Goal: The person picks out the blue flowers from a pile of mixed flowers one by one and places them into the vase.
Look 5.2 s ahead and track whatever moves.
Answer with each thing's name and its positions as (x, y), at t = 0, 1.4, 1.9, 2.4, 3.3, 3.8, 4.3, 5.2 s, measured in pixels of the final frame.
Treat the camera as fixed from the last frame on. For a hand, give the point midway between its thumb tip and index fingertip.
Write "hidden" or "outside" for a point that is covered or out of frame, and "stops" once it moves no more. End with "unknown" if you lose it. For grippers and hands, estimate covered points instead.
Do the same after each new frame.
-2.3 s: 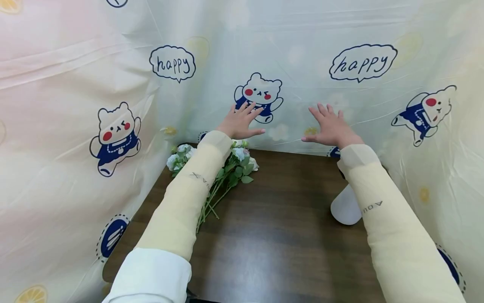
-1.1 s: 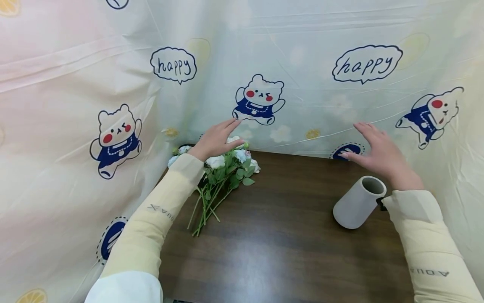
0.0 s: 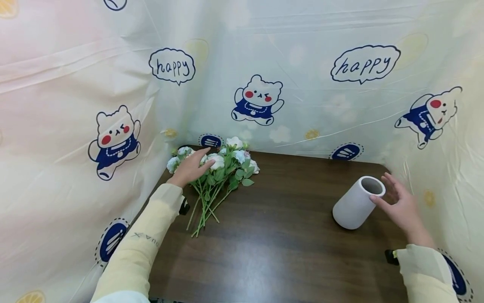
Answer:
light blue rose stem: (179, 163) (179, 163) (179, 163) (179, 163) (194, 161) (193, 160) (193, 152) (193, 137)
left hand: (205, 154) (183, 182) (183, 184) (191, 189) (191, 193) (191, 189) (189, 185) (185, 178)
right hand: (373, 183) (362, 196) stops

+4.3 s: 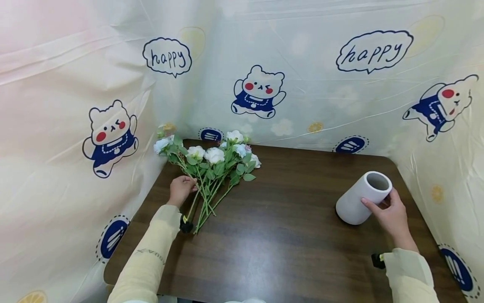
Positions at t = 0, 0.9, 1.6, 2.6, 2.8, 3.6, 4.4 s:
light blue rose stem: (180, 162) (175, 147) (175, 140) (183, 129) (188, 125) (209, 116) (225, 110)
left hand: (188, 181) (184, 174) (183, 171) (186, 162) (191, 158) (209, 154) (223, 149)
right hand: (367, 191) (368, 190) (367, 191) (367, 191) (367, 190) (374, 184) (368, 168)

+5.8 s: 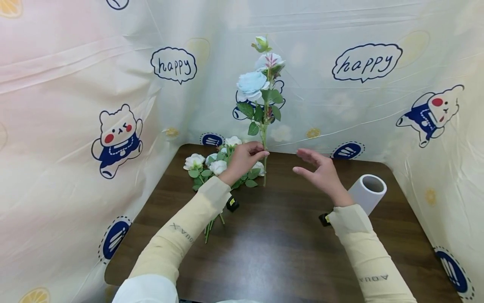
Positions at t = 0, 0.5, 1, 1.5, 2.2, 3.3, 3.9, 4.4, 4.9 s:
light blue rose stem: (265, 109) (282, 103) (285, 102) (290, 106) (297, 108) (381, 95) (425, 101) (439, 107) (438, 120)
left hand: (261, 153) (274, 151) (279, 150) (280, 152) (283, 155) (307, 174) (331, 188) (349, 191) (356, 188)
right hand: (290, 161) (274, 160) (275, 160) (274, 161) (279, 163) (337, 152) (369, 148) (386, 152) (384, 161)

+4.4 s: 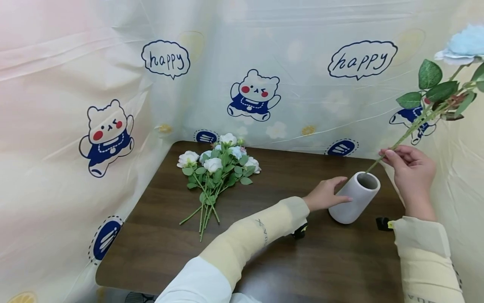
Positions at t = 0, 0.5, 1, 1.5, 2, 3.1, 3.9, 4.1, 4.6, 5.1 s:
light blue rose stem: (435, 105) (433, 118) (429, 119) (422, 124) (417, 129) (411, 135) stops
right hand: (381, 150) (380, 159) (374, 165) (371, 170) (371, 174) (369, 177) (370, 175) (372, 174) (384, 169) (386, 161)

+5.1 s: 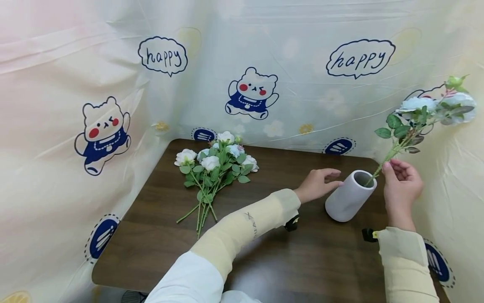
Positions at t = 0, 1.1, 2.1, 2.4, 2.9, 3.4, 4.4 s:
left hand: (336, 178) (248, 142) (187, 155) (184, 167) (188, 180) (193, 191) (182, 190)
right hand: (382, 160) (381, 169) (364, 180) (360, 182) stops

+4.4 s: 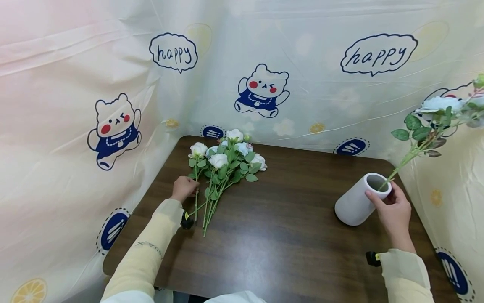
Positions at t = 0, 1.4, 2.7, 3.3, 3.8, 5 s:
white rose stem: (197, 176) (197, 164) stops
light blue rose stem: (213, 171) (213, 171) (211, 171) (209, 170) (206, 163) (206, 144)
left hand: (190, 187) (201, 185) (202, 188) (201, 184) (197, 181) (199, 167)

